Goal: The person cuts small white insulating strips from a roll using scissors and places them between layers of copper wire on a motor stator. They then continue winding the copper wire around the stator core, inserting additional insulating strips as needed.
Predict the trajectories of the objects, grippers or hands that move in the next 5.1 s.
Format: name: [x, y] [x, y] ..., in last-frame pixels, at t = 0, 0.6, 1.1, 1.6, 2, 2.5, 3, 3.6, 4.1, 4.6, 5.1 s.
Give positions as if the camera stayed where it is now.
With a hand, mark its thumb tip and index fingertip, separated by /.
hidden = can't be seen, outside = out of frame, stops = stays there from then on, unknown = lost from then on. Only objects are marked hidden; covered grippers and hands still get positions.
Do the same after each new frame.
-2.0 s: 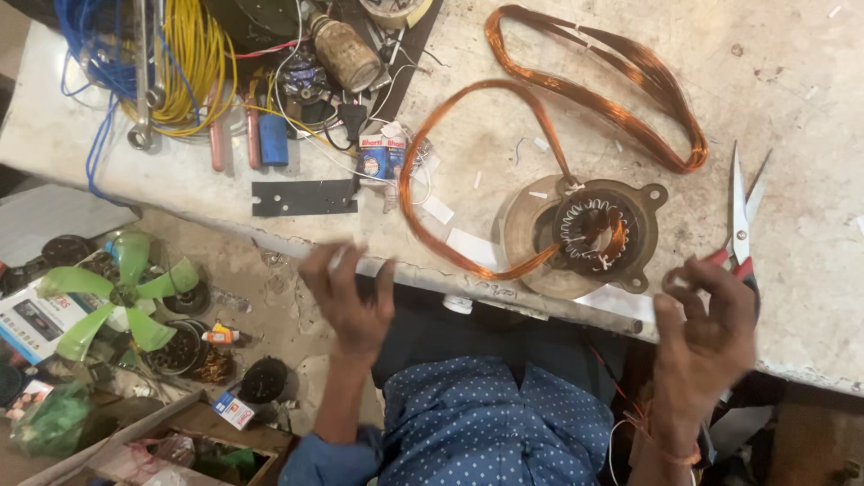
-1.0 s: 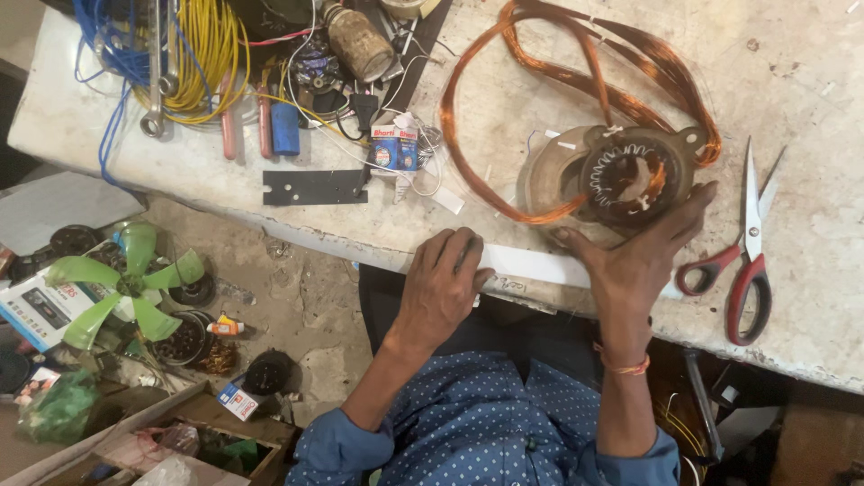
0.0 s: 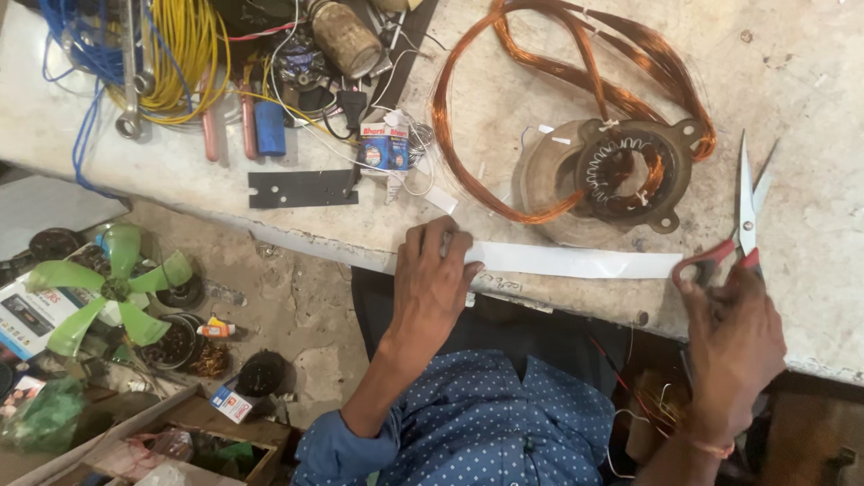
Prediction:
red-handled scissors: [747, 229] [746, 244] [640, 344] [498, 357] [491, 361] [469, 332] [461, 318] [461, 313] [463, 315] [484, 351] [486, 362]
long white insulating strip: [574, 262] [575, 260] [577, 260] [572, 259] [573, 258] [563, 247] [557, 239] [558, 235] [573, 242] stops
small white paper piece: hidden hidden hidden hidden hidden hidden hidden hidden [438, 225] [409, 188] [409, 188]
left hand: [477, 266]/[470, 237] [480, 269]/[469, 229] [484, 268]/[473, 240] [463, 260]/[460, 227] [466, 253]/[460, 234] [443, 247]/[441, 219] [449, 251]/[443, 230] [448, 248]/[444, 226] [437, 232]/[432, 209] [463, 254]/[455, 222] [466, 249]/[459, 234]
right hand: [690, 288]/[727, 281] [749, 292]/[776, 263] [624, 370]/[577, 351] [508, 427]/[482, 378] [512, 417]/[478, 376] [464, 388]/[450, 365] [452, 373]/[445, 354] [449, 370]/[449, 352] [451, 377]/[449, 349] [481, 412]/[463, 380] [487, 421]/[467, 388]

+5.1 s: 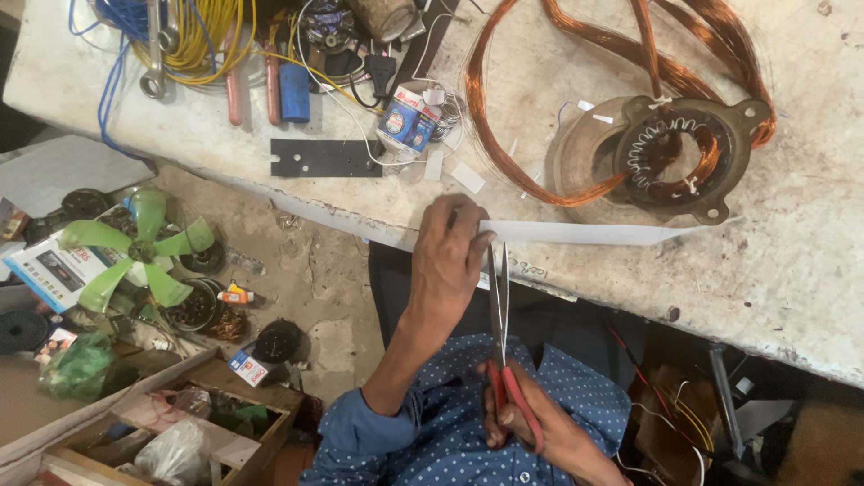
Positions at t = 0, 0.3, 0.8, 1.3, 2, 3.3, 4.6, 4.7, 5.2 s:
red-handled scissors: [501, 347] [494, 329] [487, 300] [490, 296] [509, 345] [487, 298] [497, 316] [496, 313] [499, 306]
small white paper piece: hidden hidden hidden [473, 219] [462, 183] stops
small white paper piece: hidden hidden hidden hidden hidden [473, 212] [449, 192] stops
left hand: [488, 231]/[482, 215] [482, 229]/[475, 205] [481, 235]/[477, 213] [474, 231]/[471, 208] [493, 235]/[483, 217] [474, 223]/[468, 196] [488, 243]/[484, 224] [489, 242]/[485, 223] [484, 235]/[481, 215]
right hand: [497, 406]/[479, 371] [485, 390]/[477, 364] [470, 358]/[471, 336] [469, 354]/[474, 332] [499, 407]/[487, 366] [472, 360]/[475, 338] [484, 375]/[486, 359] [482, 369]/[484, 352] [479, 363]/[487, 342]

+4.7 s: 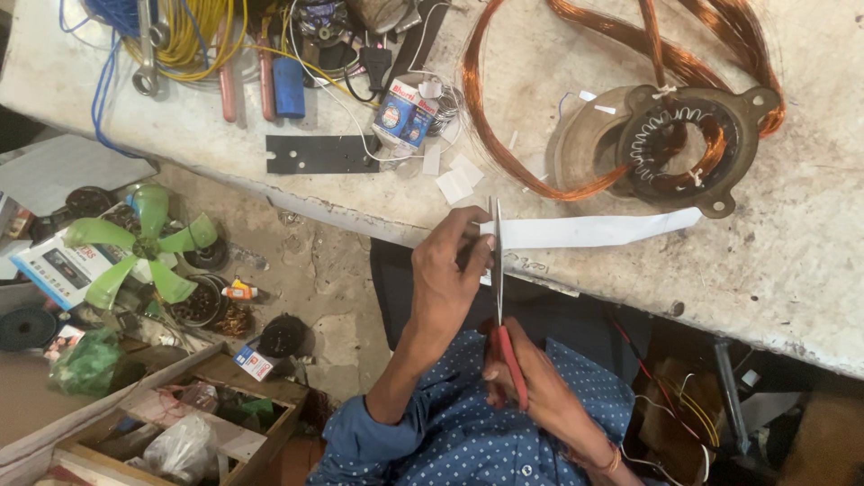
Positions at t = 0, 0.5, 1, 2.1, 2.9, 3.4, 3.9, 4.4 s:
red-handled scissors: [498, 308] [501, 301] [519, 335] [498, 314] [499, 296] [525, 336] [504, 313] [498, 291]
small white paper piece: hidden [484, 222] [468, 209] [449, 187] [449, 187] hidden hidden hidden
small white paper piece: hidden hidden hidden hidden [484, 211] [465, 185] [456, 185] [456, 185]
left hand: [489, 237]/[486, 218] [485, 230]/[481, 209] [501, 238]/[496, 208] [490, 235]/[481, 213] [482, 220]/[479, 193] [506, 228]/[500, 220] [486, 207]/[482, 191] [486, 216]/[487, 195]
right hand: [484, 364]/[486, 347] [482, 359]/[489, 337] [508, 403]/[495, 358] [486, 375]/[492, 364] [485, 357]/[490, 335] [521, 409]/[503, 360] [497, 373]/[490, 350] [482, 346]/[487, 333]

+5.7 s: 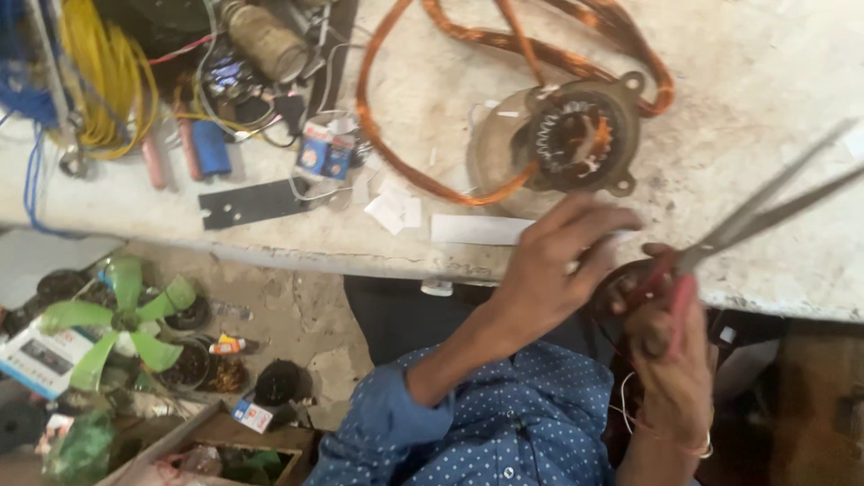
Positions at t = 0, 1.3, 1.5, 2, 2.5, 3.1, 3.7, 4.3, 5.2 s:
red-handled scissors: [693, 257] [657, 269] [677, 274] [698, 279] [697, 268] [697, 263] [695, 263] [683, 278] [626, 293]
small white paper piece: [387, 212] [387, 212] [387, 212] [387, 212] [398, 214] [396, 207] [401, 203] [405, 259] [644, 228]
small white paper piece: [625, 235] [703, 200] [706, 203] [678, 198] stops
left hand: [615, 245]/[632, 226] [702, 202]/[698, 182] [696, 202]/[705, 185] [642, 247]/[680, 206] [405, 214]/[383, 191] [416, 218]/[406, 197] [422, 215]/[411, 193] [422, 235]/[415, 226] [650, 234]/[650, 209]
right hand: [678, 299]/[649, 249] [607, 315]/[619, 286] [634, 310]/[634, 280] [659, 313]/[655, 279] [653, 301]/[654, 266] [648, 294]/[655, 261] [652, 294]/[654, 262] [646, 319]/[642, 280] [581, 346]/[594, 316]

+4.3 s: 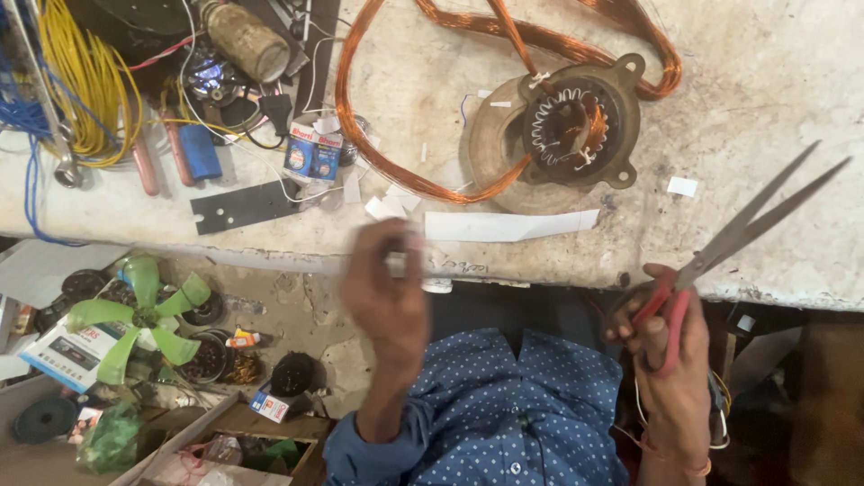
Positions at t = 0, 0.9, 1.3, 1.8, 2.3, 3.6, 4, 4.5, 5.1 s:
red-handled scissors: [693, 270] [634, 285] [657, 284] [680, 283] [678, 272] [658, 272] [630, 294] [614, 291] [645, 294]
small white paper piece: hidden [381, 213] [381, 213] [381, 213] [392, 215] [364, 226] [625, 252] [636, 231] [631, 226]
small white paper piece: [397, 261] [646, 221] [649, 216] [651, 190] stops
left hand: [416, 233]/[409, 224] [656, 225]/[656, 199] [652, 224]/[653, 200] [591, 258]/[598, 232] [409, 222]/[380, 200] [378, 224]/[362, 218] [625, 254]/[633, 234] [640, 238]/[642, 217] [652, 235]/[678, 185]
right hand: [653, 313]/[650, 272] [587, 340]/[601, 309] [606, 331]/[620, 298] [627, 320]/[641, 282] [627, 317]/[633, 280] [610, 312]/[618, 269] [589, 359]/[608, 300] [560, 347]/[583, 316] [602, 336]/[608, 299]

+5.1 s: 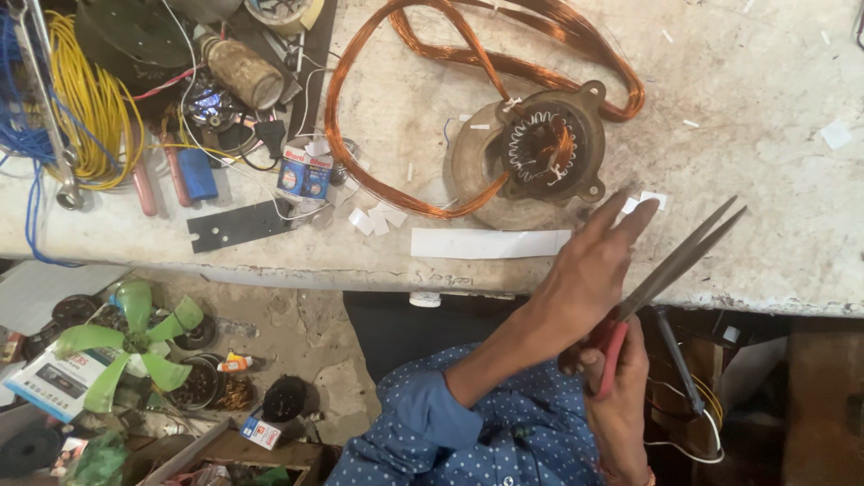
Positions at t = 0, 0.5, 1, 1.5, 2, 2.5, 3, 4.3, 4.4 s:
red-handled scissors: [628, 304] [623, 300] [623, 293] [620, 293] [623, 296] [624, 294] [624, 301] [601, 300] [604, 300]
small white paper piece: [360, 221] [360, 221] hidden hidden hidden hidden [427, 279] [615, 240] [616, 241]
left hand: [630, 246]/[651, 199] [409, 236]/[389, 218] [373, 229]/[359, 210] [365, 220]/[352, 208] [355, 209]/[351, 204] [372, 224]/[359, 210] [453, 277]/[448, 255] [614, 248]/[613, 230] [618, 245]/[615, 229]
right hand: [588, 346]/[594, 310] [581, 336]/[592, 297] [578, 330]/[590, 294] [574, 332]/[588, 294] [585, 336]/[591, 295] [583, 332]/[591, 293] [581, 343]/[592, 296] [556, 347]/[573, 318] [559, 345]/[574, 317]

